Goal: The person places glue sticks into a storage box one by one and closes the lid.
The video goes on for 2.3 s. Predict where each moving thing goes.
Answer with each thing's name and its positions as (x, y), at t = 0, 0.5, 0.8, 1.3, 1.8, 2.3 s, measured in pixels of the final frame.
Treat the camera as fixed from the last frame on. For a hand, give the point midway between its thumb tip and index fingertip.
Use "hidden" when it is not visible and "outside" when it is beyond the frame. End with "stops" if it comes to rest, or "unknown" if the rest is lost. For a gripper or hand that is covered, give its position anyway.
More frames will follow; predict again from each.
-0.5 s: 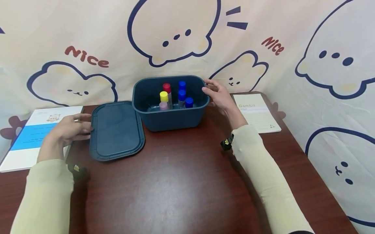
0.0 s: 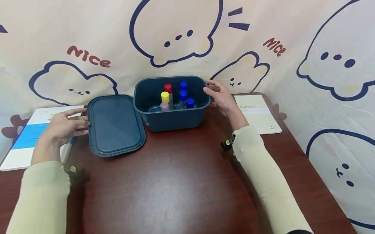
dark blue plastic box lid: (116, 125) (111, 120) (107, 114) (100, 104) (104, 90) (112, 82)
left hand: (84, 115) (79, 110) (74, 104) (66, 99) (69, 91) (78, 88)
right hand: (201, 84) (206, 81) (202, 79) (185, 80) (158, 90) (151, 88)

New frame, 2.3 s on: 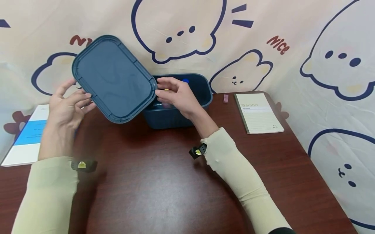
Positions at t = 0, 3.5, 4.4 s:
dark blue plastic box lid: (114, 79) (114, 64) (136, 69)
left hand: (79, 85) (67, 56) unknown
right hand: (153, 85) (173, 64) (184, 66)

